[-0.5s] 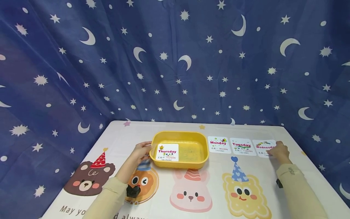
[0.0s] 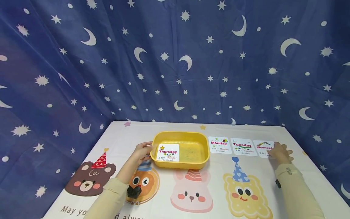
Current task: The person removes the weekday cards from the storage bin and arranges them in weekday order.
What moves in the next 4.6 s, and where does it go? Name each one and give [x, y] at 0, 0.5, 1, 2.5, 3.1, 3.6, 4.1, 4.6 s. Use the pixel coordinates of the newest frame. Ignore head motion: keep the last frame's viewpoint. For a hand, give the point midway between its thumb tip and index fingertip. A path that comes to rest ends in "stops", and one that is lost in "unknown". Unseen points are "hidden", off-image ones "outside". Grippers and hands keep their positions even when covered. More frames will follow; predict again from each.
right hand: [272, 148] [275, 145] [267, 140] [229, 138] [202, 139] [183, 144] [178, 147] [176, 148]

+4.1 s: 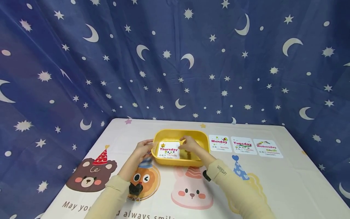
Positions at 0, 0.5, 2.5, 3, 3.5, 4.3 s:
Thursday card: [168, 150] [169, 150] [172, 148] [174, 147] [177, 146] [186, 145]
right hand: [179, 145] [177, 146] [181, 144] [181, 142] [184, 140] [195, 140]

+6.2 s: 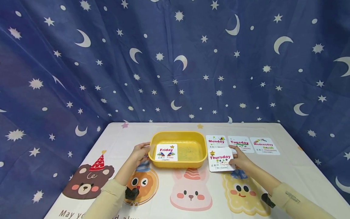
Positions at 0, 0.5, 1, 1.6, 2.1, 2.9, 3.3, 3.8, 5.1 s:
right hand: [228, 154] [229, 160] [228, 161] [212, 146] [185, 146] [170, 148] [169, 148] [171, 150] [177, 149]

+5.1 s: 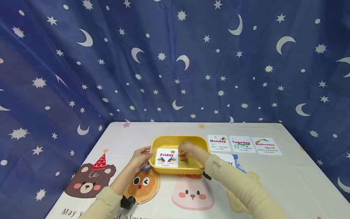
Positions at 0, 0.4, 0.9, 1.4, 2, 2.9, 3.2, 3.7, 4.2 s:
Friday card: [167, 158] [166, 157] [172, 156] [173, 154] [180, 150] [188, 148] [196, 151] [219, 157] [243, 158]
right hand: [179, 149] [175, 149] [178, 150] [179, 146] [184, 141] [191, 140] [200, 142] [222, 145] [245, 149]

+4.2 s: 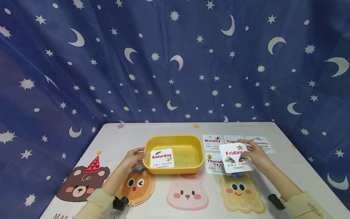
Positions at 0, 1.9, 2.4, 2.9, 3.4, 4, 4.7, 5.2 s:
Friday card: [236, 158] [242, 164] stops
right hand: [238, 148] [245, 157] [232, 144] [209, 140] [181, 145] [170, 150] [167, 156] [169, 155]

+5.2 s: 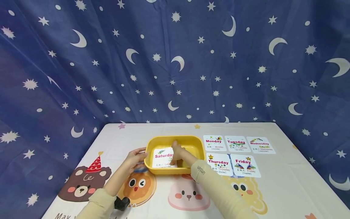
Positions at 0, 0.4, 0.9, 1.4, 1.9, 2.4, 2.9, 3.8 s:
Saturday card: [165, 158] [168, 156] [170, 156] [172, 155] [178, 153] [188, 151] [206, 150] [246, 153]
right hand: [170, 155] [173, 152] [176, 150] [178, 148] [185, 146] [197, 144] [215, 144] [255, 149]

